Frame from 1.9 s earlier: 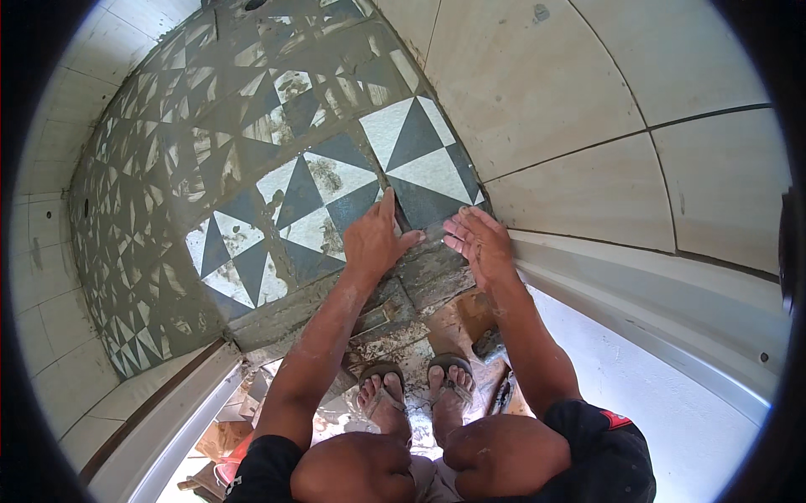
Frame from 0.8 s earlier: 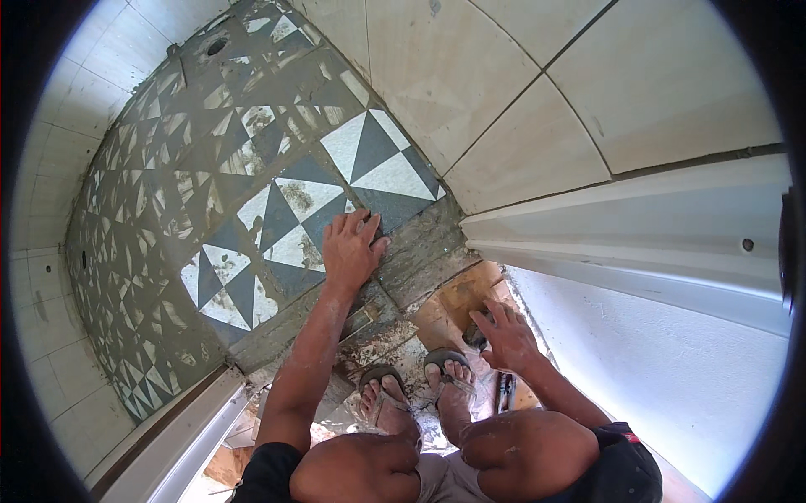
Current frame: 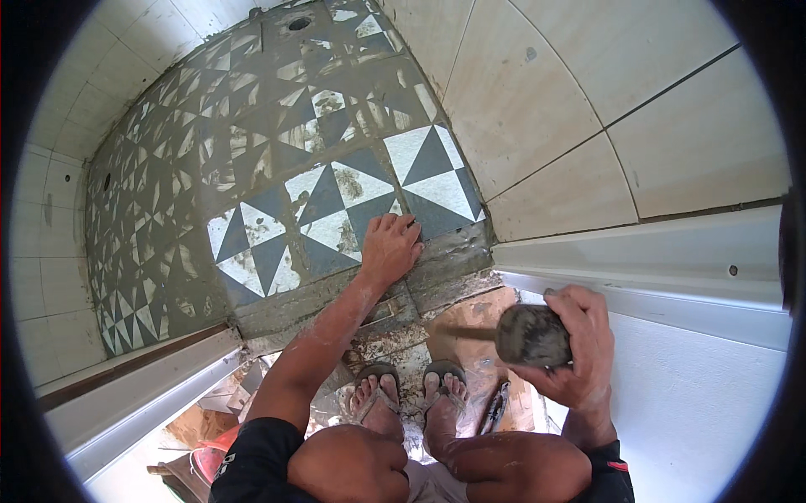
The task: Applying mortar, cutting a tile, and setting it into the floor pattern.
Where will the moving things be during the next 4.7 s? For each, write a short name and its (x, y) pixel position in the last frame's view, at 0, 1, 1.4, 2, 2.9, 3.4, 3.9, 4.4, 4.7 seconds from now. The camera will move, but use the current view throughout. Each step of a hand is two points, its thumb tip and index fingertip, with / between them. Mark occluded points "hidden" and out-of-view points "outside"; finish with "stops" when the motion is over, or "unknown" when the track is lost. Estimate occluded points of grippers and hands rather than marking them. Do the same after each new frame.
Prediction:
rubber mallet with wooden handle: (523, 336) (456, 218) (450, 187) (444, 192) (437, 177) (439, 178) (433, 176) stops
right hand: (505, 357)/(547, 297) (467, 275)/(463, 282) (463, 240)/(459, 246) (459, 243)/(458, 248) (453, 230)/(454, 232) (454, 229)/(459, 229) (450, 228)/(457, 224) stops

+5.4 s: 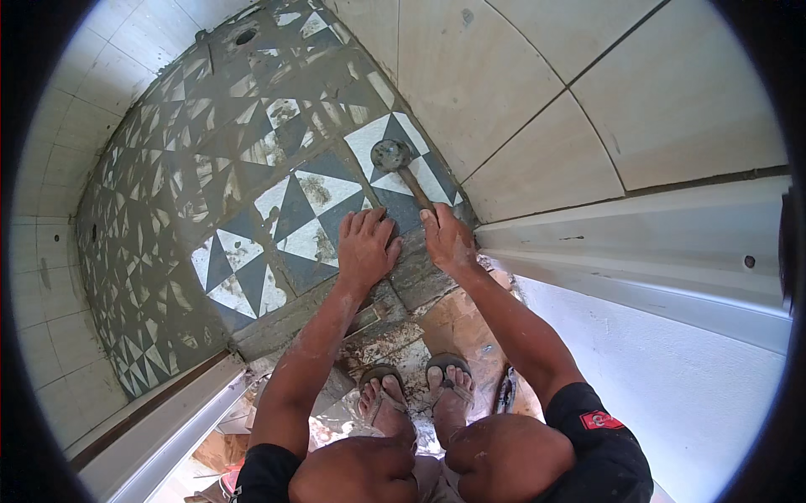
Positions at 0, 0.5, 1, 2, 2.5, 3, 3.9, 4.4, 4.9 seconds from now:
rubber mallet with wooden handle: (398, 165) (396, 162) (389, 164) (407, 174) (421, 201) (429, 215) (438, 211) (417, 182) (412, 174)
right hand: (425, 214)/(432, 210) (422, 209)/(430, 209) (418, 211)/(426, 208) (431, 227)/(435, 226) (447, 251)/(450, 247) (454, 266)/(457, 260) (458, 261)/(459, 258) (441, 232)/(445, 235) (436, 224)/(439, 227)

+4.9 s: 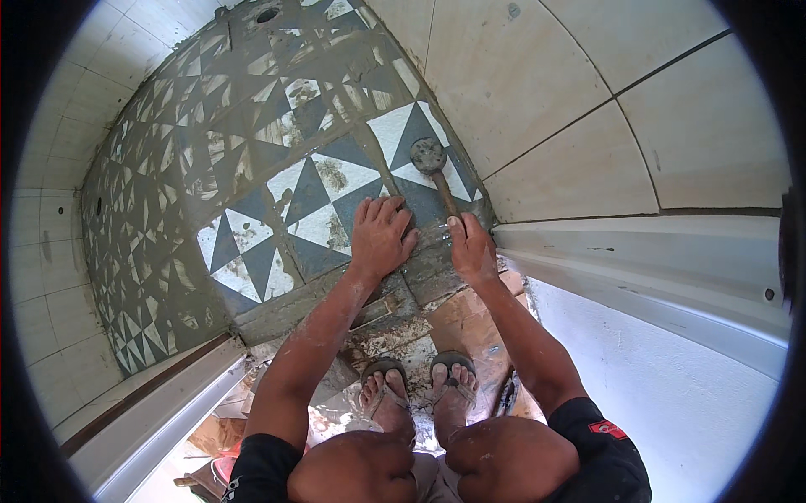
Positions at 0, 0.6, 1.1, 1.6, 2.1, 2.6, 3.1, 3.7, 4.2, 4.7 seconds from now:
rubber mallet with wooden handle: (433, 166) (433, 167) (437, 169) (453, 173) (445, 175) (444, 177) (450, 179) (453, 184) (405, 142) (271, 41)
left hand: (413, 233)/(408, 213) (414, 233)/(407, 214) (414, 233)/(408, 213) (377, 247)/(365, 215) (320, 279)/(319, 239) (322, 278)/(318, 238) (325, 279)/(320, 237) (331, 269)/(315, 236) (316, 257)/(295, 231) (307, 315)/(286, 285)
right hand: (454, 219)/(456, 222) (454, 220)/(457, 223) (458, 222)/(458, 226) (468, 225)/(465, 237) (460, 232)/(461, 238) (460, 232)/(461, 244) (464, 233)/(464, 246) (463, 244)/(466, 246) (426, 211)/(428, 206) (289, 68)/(296, 65)

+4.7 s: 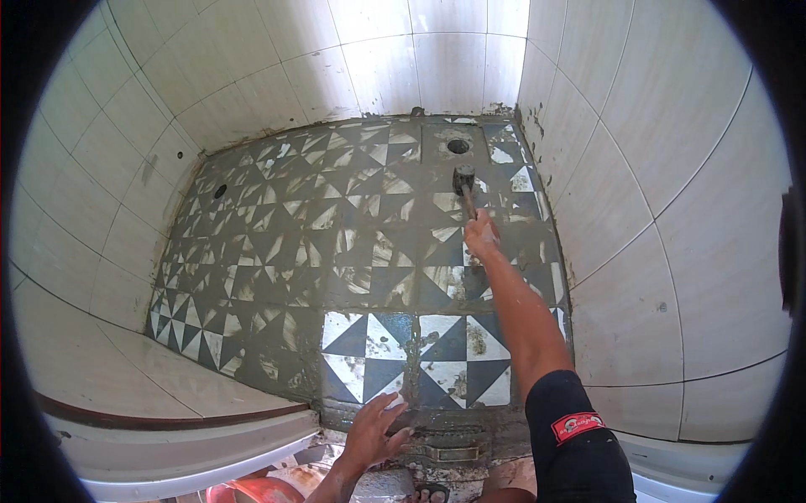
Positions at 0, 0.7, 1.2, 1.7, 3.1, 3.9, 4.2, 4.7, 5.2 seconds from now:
rubber mallet with wooden handle: (465, 186) (470, 201) (487, 249) (485, 306) (480, 298) (506, 321) (495, 340) (537, 303) (553, 294)
left hand: (408, 434)/(404, 406) (387, 448)/(384, 421) (396, 442)/(395, 415) (438, 405)/(429, 371) (435, 384)/(421, 352) (459, 366)/(447, 324) unknown
right hand: (470, 222)/(474, 220) (475, 246)/(482, 235) (496, 308)/(500, 291) (501, 368)/(506, 348) (495, 353)/(498, 337) (512, 380)/(518, 363) (504, 397)/(512, 379) (535, 364)/(543, 348) (548, 348)/(557, 334)

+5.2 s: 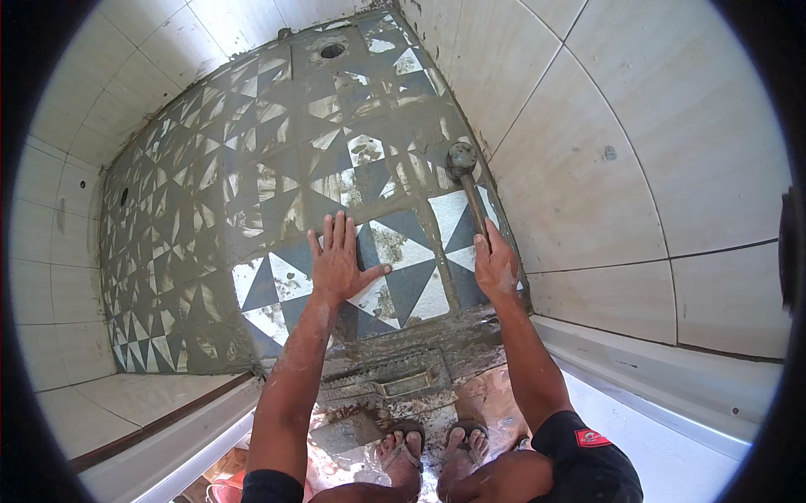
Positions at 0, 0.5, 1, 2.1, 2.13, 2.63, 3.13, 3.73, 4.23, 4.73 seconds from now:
rubber mallet with wooden handle: (465, 171) (469, 176) (485, 231) (511, 387) (511, 388) (512, 399) stops
notched steel trowel: (402, 382) (402, 382) (402, 382) (402, 382) (402, 382) (402, 382) (390, 395) (410, 363) (460, 394) (532, 432)
left hand: (389, 269)/(346, 219) (388, 270)/(347, 220) (362, 287)/(339, 262) (409, 370)/(403, 338) (408, 370)/(402, 339) (370, 363)/(361, 332) (297, 388)/(285, 367) (362, 456)/(337, 412) (329, 455)/(309, 420) (363, 427)/(345, 390)
right hand: (480, 236)/(488, 218) (481, 249)/(489, 231) (485, 304)/(487, 297) (513, 434)/(517, 444) (514, 435)/(517, 444) (426, 402)/(431, 376) (422, 416)/(423, 392) (450, 405)/(462, 388) (490, 430)/(498, 415) (546, 469)/(552, 458)

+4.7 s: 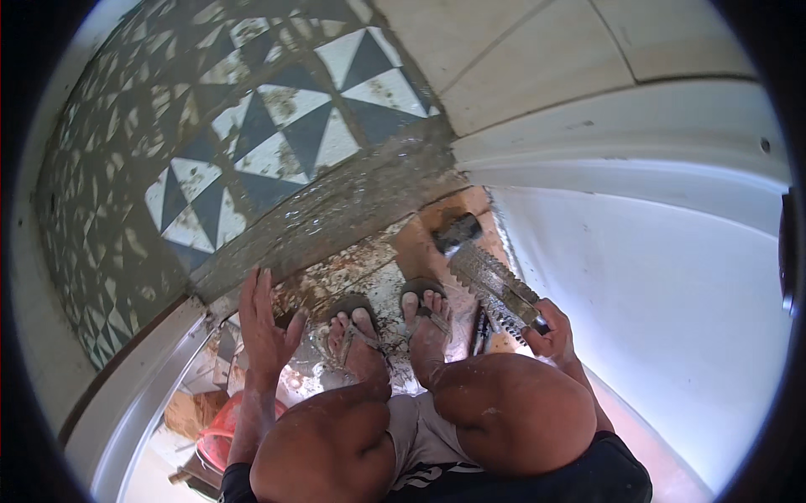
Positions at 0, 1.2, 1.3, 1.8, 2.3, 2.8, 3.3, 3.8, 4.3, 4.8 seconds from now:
rubber mallet with wooden handle: (458, 235) (449, 266) (446, 267) (437, 269) stops
notched steel trowel: (496, 285) (483, 257) (483, 256) (492, 254) (473, 233) (489, 273) stops
left hand: (301, 314)/(265, 272) (440, 282)/(435, 241) (440, 281)/(429, 239) (435, 281)/(427, 240) (380, 261)/(369, 235) (354, 473)/(331, 467) outside outside outside outside
right hand: (525, 329)/(529, 315) (506, 291)/(514, 276) (503, 291)/(514, 275) (504, 279)/(517, 263) (462, 251)/(462, 236) (504, 412)/(502, 378) (539, 446)/(544, 434) (534, 490)/(537, 475) (524, 498)/(529, 481) (515, 501)/(519, 486)

